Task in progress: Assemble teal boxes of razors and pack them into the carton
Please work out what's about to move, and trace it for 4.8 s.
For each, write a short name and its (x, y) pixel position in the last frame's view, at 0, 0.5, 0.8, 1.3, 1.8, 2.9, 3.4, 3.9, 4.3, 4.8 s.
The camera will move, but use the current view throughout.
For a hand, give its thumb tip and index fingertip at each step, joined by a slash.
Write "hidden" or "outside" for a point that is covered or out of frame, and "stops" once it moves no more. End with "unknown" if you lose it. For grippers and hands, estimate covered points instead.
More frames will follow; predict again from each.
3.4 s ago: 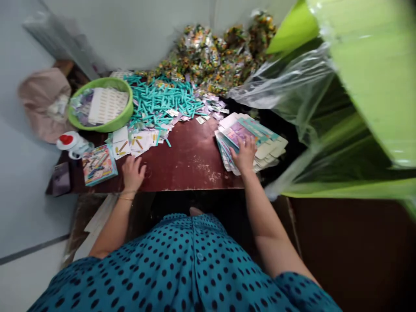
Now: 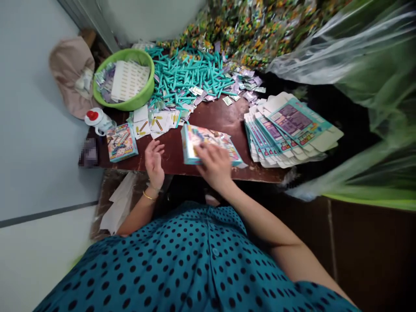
teal printed product box: (209, 146) (180, 149) (173, 154) (174, 155) (130, 159) (153, 125) (162, 128) (171, 138) (175, 128) (175, 128)
small white sachet: hidden (221, 105) (212, 159) hidden hidden hidden hidden hidden hidden hidden
small white sachet: hidden hidden hidden hidden hidden hidden hidden hidden (200, 134) (207, 138)
black studded baseplate: hidden hidden hidden hidden hidden hidden hidden hidden (197, 109) (185, 112)
left hand: (160, 156)/(158, 144) (201, 168)/(199, 151) (189, 172)/(191, 161) (164, 161)/(170, 157) (108, 167)/(117, 163) (141, 139)/(149, 134) (155, 148)/(161, 140) (194, 165)/(192, 150) (199, 110)/(205, 113) (193, 110)/(192, 113)
right hand: (194, 171)/(193, 157) (217, 119)/(223, 108) (209, 176)/(213, 160) (187, 167)/(179, 163) (164, 134)/(161, 130) (200, 99)/(198, 99) (200, 92)/(197, 90) unknown

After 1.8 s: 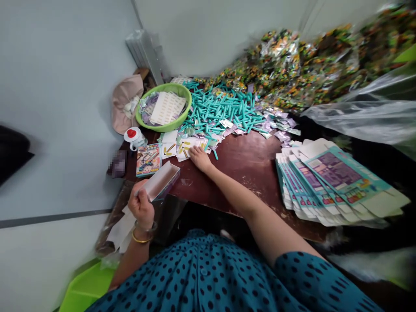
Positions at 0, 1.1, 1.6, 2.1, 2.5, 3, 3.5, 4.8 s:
teal printed product box: (162, 181) (195, 157) (201, 160) (200, 164) (208, 157) (208, 157) (208, 157) (202, 167)
black studded baseplate: hidden hidden hidden hidden (230, 139) (217, 140) (202, 143) (208, 175)
clear bag of colorful bricks: hidden hidden hidden hidden hidden (298, 92) (209, 152) (220, 185)
teal plastic razor-shaped tool: hidden hidden hidden hidden hidden hidden (217, 111) (211, 181)
left hand: (142, 187)/(148, 181) (179, 166)/(186, 161) (189, 175)/(195, 169) (218, 194)/(217, 178) (232, 141)/(237, 144) (226, 140)/(224, 141) (208, 143)/(211, 147) (198, 177)/(202, 165)
right hand: (190, 155)/(188, 150) (231, 127)/(228, 126) (236, 124)/(232, 121) unknown

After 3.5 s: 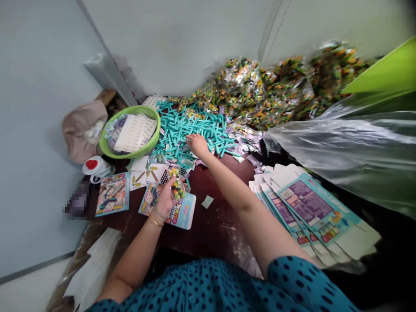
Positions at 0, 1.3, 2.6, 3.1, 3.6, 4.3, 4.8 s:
teal printed product box: (169, 206) (161, 220) (207, 241) (204, 244) (202, 272) (198, 262) (97, 208)
black studded baseplate: (169, 178) (169, 225) hidden hidden hidden hidden hidden
clear bag of colorful bricks: (177, 188) (184, 236) (200, 239) hidden hidden hidden hidden
teal plastic razor-shaped tool: (187, 140) (173, 232) hidden hidden hidden hidden hidden
left hand: (176, 177)/(179, 181) (154, 232)/(162, 213) (186, 237)/(193, 225) (196, 230)/(191, 216) (192, 238)/(202, 229) (193, 253)/(189, 232) (115, 208)/(110, 198)
right hand: (190, 141)/(189, 142) (189, 241)/(182, 223) (227, 241)/(232, 220) (226, 226)/(212, 208) (210, 255)/(199, 239) (215, 249)/(206, 232) (238, 239)/(236, 223)

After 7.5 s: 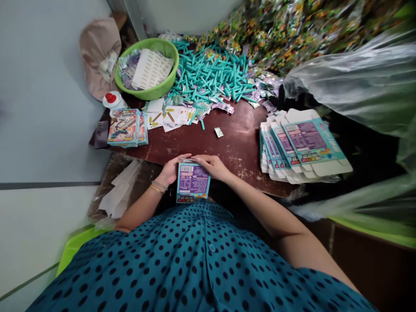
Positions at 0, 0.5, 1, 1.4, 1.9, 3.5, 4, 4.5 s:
teal printed product box: (193, 182) (190, 182) (190, 141) (191, 145) (181, 141) hidden (174, 121) (182, 134)
small white sachet: (219, 133) (219, 133) (219, 133) (224, 149) (232, 176) hidden hidden hidden
white instruction card: hidden hidden hidden hidden (181, 111) (151, 138) (194, 144) (199, 144)
left hand: (184, 158)/(191, 155) (183, 168)/(182, 165) (157, 144)/(162, 138) (213, 163)/(210, 146) (183, 143)/(187, 136) unknown
right hand: (196, 160)/(190, 160) (200, 169)/(195, 162) (185, 162)/(185, 142) (216, 143)/(216, 136) (232, 176)/(221, 169) (147, 127)/(146, 128) (205, 110)/(203, 114) (208, 147)/(198, 142)

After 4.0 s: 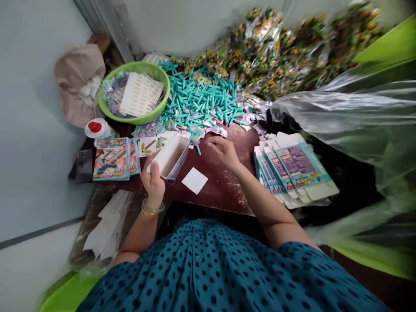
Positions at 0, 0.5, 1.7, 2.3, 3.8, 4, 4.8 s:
teal printed product box: (171, 156) (181, 172) (168, 169) (168, 169) (168, 169) (168, 169) (184, 193)
white instruction card: (194, 180) (207, 197) hidden hidden hidden hidden hidden
clear bag of colorful bricks: hidden hidden hidden (205, 152) (213, 150) (218, 153) (213, 202)
clear bag of colorful bricks: hidden hidden hidden (218, 159) (219, 150) stops
black studded baseplate: hidden hidden hidden (267, 120) (214, 165) (225, 167) (245, 193)
teal plastic razor-shaped tool: hidden hidden hidden hidden (205, 155) (212, 161) hidden
left hand: (153, 160)/(160, 153) (173, 181)/(180, 170) (226, 136)/(223, 138) (206, 139)/(207, 137) (218, 153)/(215, 150) (225, 162)/(221, 153) (172, 192)/(172, 188)
right hand: (205, 146)/(201, 147) (214, 191)/(203, 188) unknown

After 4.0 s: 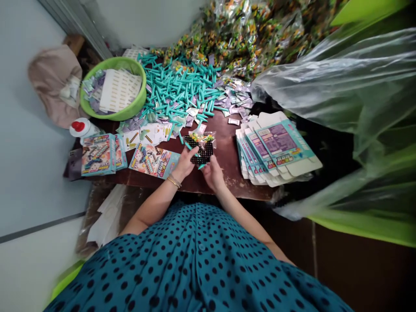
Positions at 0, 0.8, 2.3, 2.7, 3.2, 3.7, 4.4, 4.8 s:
teal printed product box: (98, 155) (98, 155) (98, 155) (98, 155) (98, 155) (98, 155) (149, 174) (152, 172)
teal printed product box: (153, 161) (165, 180) (181, 202) (181, 206) (179, 204) (198, 175) (190, 185) (190, 185)
clear bag of colorful bricks: (194, 139) (174, 179) hidden hidden hidden hidden hidden hidden
black studded baseplate: (202, 152) (202, 168) hidden hidden hidden hidden hidden hidden
left hand: (200, 146)/(197, 139) (142, 176)/(147, 174) (172, 194)/(176, 184) (167, 200)/(173, 195) (166, 202)/(166, 191) (110, 177)/(98, 164) (129, 183)/(127, 172) (137, 178)/(133, 168)
right hand: (206, 157)/(202, 148) (210, 177)/(203, 160) (183, 191)/(175, 188) (184, 198)/(176, 194) (181, 193)/(175, 189) (201, 160)/(200, 156) (146, 169)/(135, 159) (155, 165)/(149, 162)

